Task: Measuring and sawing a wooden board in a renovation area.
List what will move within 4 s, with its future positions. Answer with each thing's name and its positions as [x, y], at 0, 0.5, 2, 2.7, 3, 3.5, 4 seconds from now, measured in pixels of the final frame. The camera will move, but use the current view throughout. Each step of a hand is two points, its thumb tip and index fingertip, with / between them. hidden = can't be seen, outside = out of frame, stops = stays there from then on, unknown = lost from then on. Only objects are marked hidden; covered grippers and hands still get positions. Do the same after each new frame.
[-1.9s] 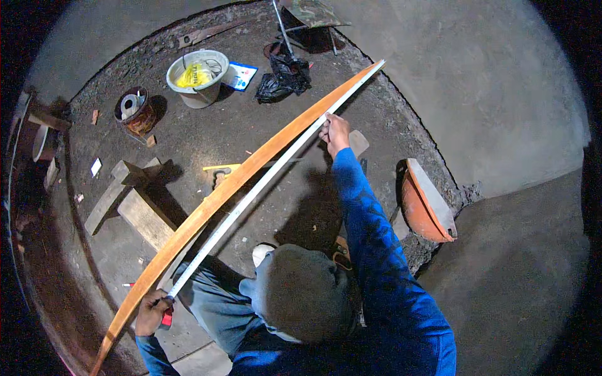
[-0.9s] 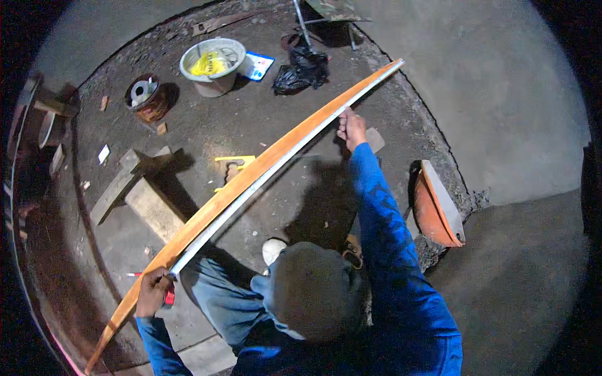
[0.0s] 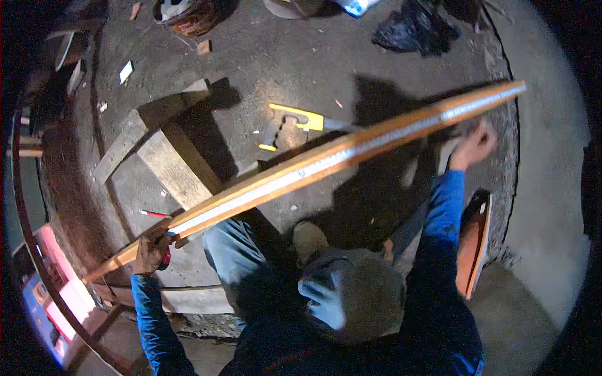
red and black tape measure: [164, 257] [168, 257] [162, 263] [169, 248] [173, 237] [168, 237] [150, 246]
left hand: [167, 239]/[170, 234] [165, 249]/[170, 246] [164, 260]/[166, 252] [177, 233]/[178, 236] [176, 227]/[180, 226] [171, 226]/[175, 228] [153, 235]/[157, 239]
right hand: [481, 123]/[480, 125] [420, 153]/[439, 150] [415, 147]/[436, 139] [460, 171]/[472, 158] [392, 175]/[408, 153] [274, 206]/[272, 197] [253, 203]/[258, 199]

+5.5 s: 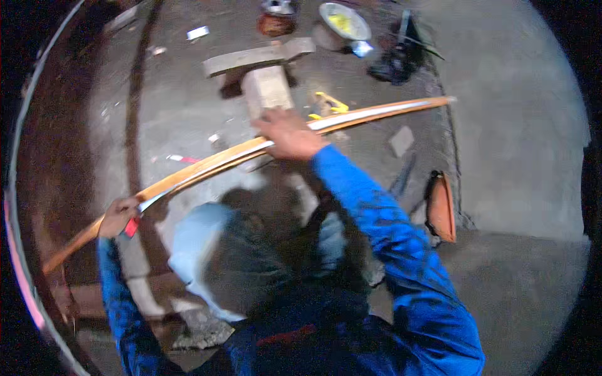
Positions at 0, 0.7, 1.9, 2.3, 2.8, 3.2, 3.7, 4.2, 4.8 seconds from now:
red and black tape measure: [131, 227] [137, 222] [149, 204] [155, 205] [149, 210] [148, 214] [143, 213] [103, 196] [120, 156]
long wooden board: [237, 155] [237, 155] [237, 155] [237, 155] [237, 155] [237, 155] [256, 159] [256, 95] [261, 72]
left hand: [138, 210]/[138, 215] [146, 204]/[145, 208] [160, 188]/[161, 195] [162, 189]/[162, 194] [155, 191]/[150, 191] [154, 199]/[148, 193] [155, 199]/[154, 198] [114, 174]/[114, 166] [128, 138]/[130, 137]
right hand: [273, 145]/[260, 125] [280, 148]/[269, 132] [307, 140]/[297, 123] [304, 136]/[295, 122] [329, 146]/[317, 152] [337, 138]/[318, 137] [339, 125]/[331, 126] [342, 62]/[329, 63] [344, 31]/[336, 40]

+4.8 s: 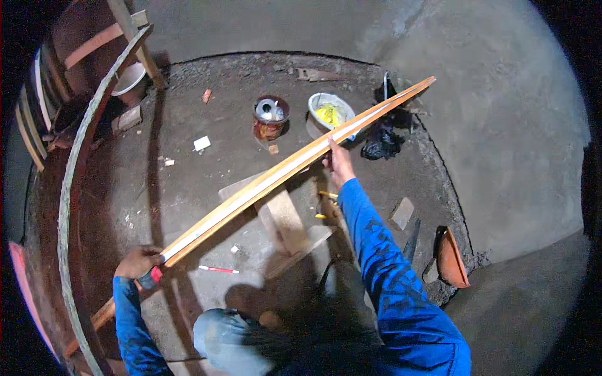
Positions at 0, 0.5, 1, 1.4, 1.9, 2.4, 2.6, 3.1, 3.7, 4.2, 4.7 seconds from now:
red and black tape measure: [150, 277] [160, 265] [174, 256] [169, 282] [154, 283] [151, 291] [152, 289] [154, 292] [134, 320] [145, 262] [189, 228]
long wooden board: [259, 187] [238, 189] [235, 186] [226, 194] [204, 192] [202, 206] [197, 198] [205, 196] [229, 203] [226, 203] [230, 207]
low wooden stool: [281, 221] [281, 221] [279, 201] [257, 215] [232, 213] [231, 223] [235, 222] [240, 232] stops
left hand: [155, 264]/[155, 259] [169, 249]/[168, 248] [181, 239]/[174, 234] [166, 260]/[157, 247] [149, 262]/[137, 251] [145, 275]/[133, 262] [146, 272]/[133, 260] [142, 273]/[126, 260] [128, 299]/[116, 290] [160, 239]/[159, 236] [202, 204]/[199, 206]
right hand: [325, 135]/[320, 145] [323, 120]/[317, 130] [282, 225]/[297, 195] [264, 235]/[275, 202] [244, 233]/[251, 199] [237, 238]/[246, 205] [241, 237]/[250, 205] [260, 203]/[270, 194] [260, 160]/[258, 156] [300, 115]/[298, 114] [323, 91]/[320, 95]

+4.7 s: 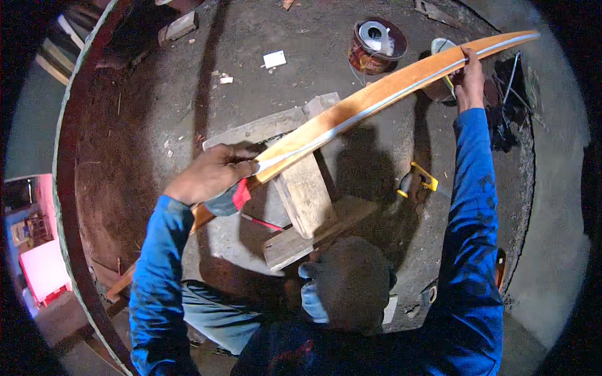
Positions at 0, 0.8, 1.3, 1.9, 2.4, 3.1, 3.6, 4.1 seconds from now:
red and black tape measure: [229, 198] [250, 197] [227, 226] [234, 245] [204, 250] [204, 255] [204, 253] [202, 259]
long wooden board: [296, 145] [296, 143] [304, 146] [253, 187] stops
red carpenter pencil: [262, 223] [262, 223] [262, 223] [262, 223] [262, 223] [246, 242] [233, 257] [297, 219]
left hand: [251, 170]/[249, 162] [253, 170]/[245, 164] [237, 200]/[237, 204] [240, 227]/[237, 220] [204, 227]/[204, 227] [208, 230]/[209, 238] [207, 231]/[210, 237] [207, 238]/[207, 240]
right hand: [458, 46]/[452, 48] [435, 55]/[432, 62] [437, 79]/[429, 81] [435, 98]/[443, 100] [367, 187]/[370, 182] [243, 214]/[231, 201] [247, 259]/[233, 252] [292, 221]/[293, 214]

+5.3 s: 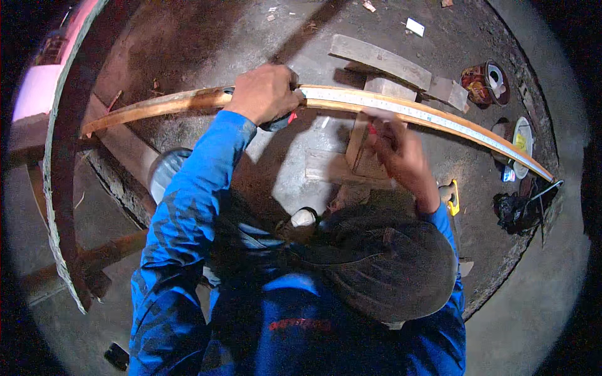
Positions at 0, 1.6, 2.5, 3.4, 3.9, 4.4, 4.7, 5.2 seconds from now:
red carpenter pencil: [373, 134] [379, 90] [383, 92] [365, 89] [364, 89] [367, 87] stops
right hand: [375, 135]/[372, 117] [354, 91]/[358, 90] [362, 91]/[366, 90] [342, 91]/[346, 91] [342, 91]/[346, 92] [343, 89]/[346, 89] [343, 87]/[346, 88] [346, 85]/[351, 87]

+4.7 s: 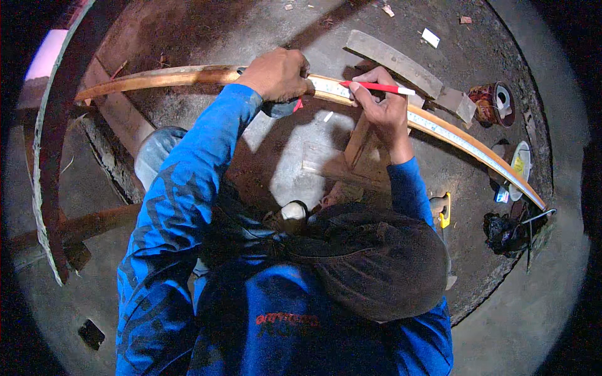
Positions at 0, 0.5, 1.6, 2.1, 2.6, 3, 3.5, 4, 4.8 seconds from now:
red and black tape measure: [283, 106] [283, 107] [281, 107] [282, 107] [276, 110] [275, 104] [274, 105] [272, 140] [278, 177]
red carpenter pencil: [378, 86] [378, 85] [376, 87] [377, 85] [426, 110] [443, 176] [456, 174] [462, 179] [460, 202]
left hand: [305, 87]/[292, 77] [307, 87]/[294, 79] [305, 86]/[289, 73] [309, 87]/[292, 73] [304, 87]/[286, 78] [305, 86]/[285, 77] [301, 88]/[293, 85] [304, 122]/[299, 125] [300, 167]/[299, 170]
right hand: [353, 84]/[355, 85] [356, 82]/[361, 85] [352, 85]/[357, 86] [350, 83]/[357, 85] [406, 98]/[408, 100] [448, 169]/[438, 162] [469, 162]/[460, 154] [480, 174]/[472, 163] [471, 194]/[463, 182]

